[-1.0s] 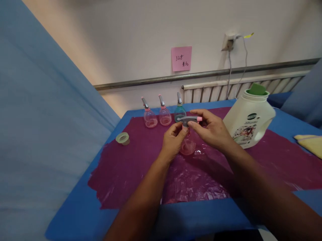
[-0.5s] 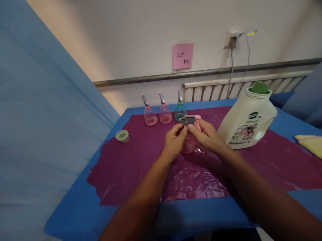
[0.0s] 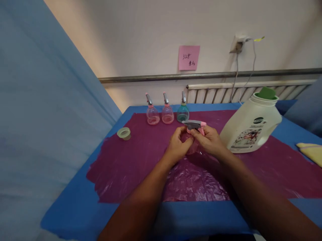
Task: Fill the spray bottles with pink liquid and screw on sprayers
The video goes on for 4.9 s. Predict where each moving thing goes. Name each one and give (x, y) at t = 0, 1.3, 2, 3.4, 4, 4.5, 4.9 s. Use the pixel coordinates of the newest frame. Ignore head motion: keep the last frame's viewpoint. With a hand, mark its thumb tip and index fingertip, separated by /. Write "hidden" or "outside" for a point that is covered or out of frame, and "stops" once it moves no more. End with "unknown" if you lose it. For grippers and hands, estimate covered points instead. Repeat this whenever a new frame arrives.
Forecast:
gray and pink sprayer head with tube: (194, 125) (196, 125) (195, 125) (196, 125) (195, 122) (192, 118) (190, 118)
left hand: (196, 136)/(191, 129) (194, 138)/(190, 126) (194, 139)/(188, 125) (193, 138)/(192, 125) (193, 138)/(192, 126) (193, 136)/(190, 123) (189, 140)/(184, 124)
right hand: (190, 131)/(188, 131) (186, 131)/(191, 125) (187, 131)/(193, 123) (191, 131)/(193, 121) (197, 126)/(197, 124) (196, 126)/(196, 120) (199, 129)/(200, 117)

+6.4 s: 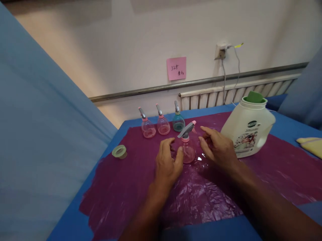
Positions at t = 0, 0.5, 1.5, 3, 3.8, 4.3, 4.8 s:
gray and pink sprayer head with tube: (187, 131) (187, 131) (189, 131) (194, 133) (215, 124) (226, 122) (225, 125)
left hand: (179, 149)/(175, 140) (145, 130)/(147, 135) unknown
right hand: (200, 139)/(198, 128) (205, 133)/(201, 129) (196, 139)/(198, 124) (187, 144)/(194, 121) (200, 132)/(206, 128) (209, 128)/(213, 124) (202, 134)/(209, 124)

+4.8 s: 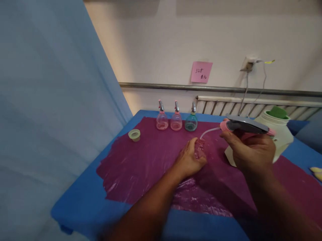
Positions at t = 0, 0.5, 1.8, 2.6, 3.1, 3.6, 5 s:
clear pink spray bottle: (200, 149) (202, 146) (198, 147) (199, 147) (199, 147) (199, 146) (187, 143)
gray and pink sprayer head with tube: (246, 127) (146, 163) stops
white detergent jug with green spout: (269, 137) (269, 137) (269, 137) (248, 140) (261, 139) (244, 135) (233, 139)
left hand: (205, 157)/(199, 138) (200, 146)/(201, 143) (200, 154)/(195, 135) (201, 155)/(194, 135) (201, 156)/(194, 135) (201, 156)/(194, 136) (191, 147)/(184, 135)
right hand: (220, 131)/(228, 124) (152, 160)/(143, 157) (233, 148)/(232, 137) (264, 141)/(261, 139) (284, 136)/(285, 141) (265, 128)/(264, 131) (251, 126)/(255, 127)

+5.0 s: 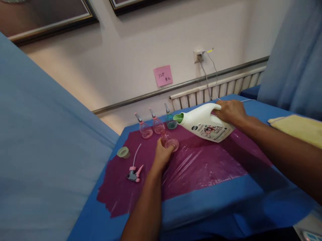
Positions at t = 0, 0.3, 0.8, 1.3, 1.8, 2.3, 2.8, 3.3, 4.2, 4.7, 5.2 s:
clear pink spray bottle: (171, 143) (166, 144) (160, 146) (158, 143) (156, 144) (157, 142) (157, 142) stops
white detergent jug with green spout: (206, 125) (207, 125) (204, 127) (201, 129) (200, 129) (200, 129) (199, 130) stops
left hand: (174, 145)/(166, 138) (170, 146)/(161, 138) (164, 151)/(155, 135) (159, 152)/(155, 133) (157, 154)/(157, 134) (154, 152)/(157, 132) (151, 152)/(155, 133) (150, 151)/(155, 133) (148, 150)/(156, 135) stops
right hand: (212, 109)/(217, 108) (213, 110)/(217, 109) (209, 112)/(212, 110) (204, 115)/(207, 113) (202, 115)/(204, 113) (201, 115)/(203, 112) (199, 115)/(202, 113) (198, 115)/(201, 114) (194, 117)/(198, 115) stops

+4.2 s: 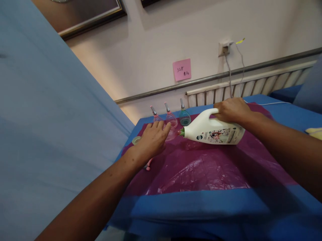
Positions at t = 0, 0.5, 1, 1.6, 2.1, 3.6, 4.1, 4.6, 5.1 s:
clear pink spray bottle: (171, 135) (171, 134) (172, 134) (172, 134) (173, 133) (173, 131) (174, 130) (176, 129) (176, 127)
left hand: (160, 141)/(169, 128) (160, 140)/(169, 127) (161, 139)/(170, 127) (161, 138)/(170, 127) (162, 137)/(172, 126) (163, 133)/(173, 125) (165, 131)/(174, 124) (168, 128)/(175, 123) (171, 128)/(180, 125)

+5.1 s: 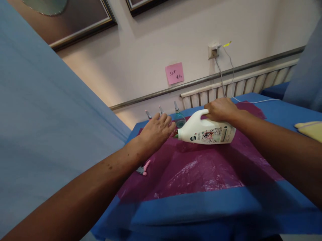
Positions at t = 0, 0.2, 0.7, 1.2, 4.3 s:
gray and pink sprayer head with tube: (142, 170) (142, 170) (142, 170) (142, 170) (131, 150)
white detergent jug with green spout: (206, 129) (206, 129) (208, 128) (211, 126) (234, 128)
left hand: (164, 132)/(173, 128) (166, 130)/(174, 127) (161, 129)/(171, 123) (162, 141)/(164, 123) (186, 148)/(180, 141)
right hand: (202, 116)/(207, 113) (202, 116)/(207, 113) (204, 113)/(209, 112) (210, 111)/(214, 110) (142, 148)/(134, 145)

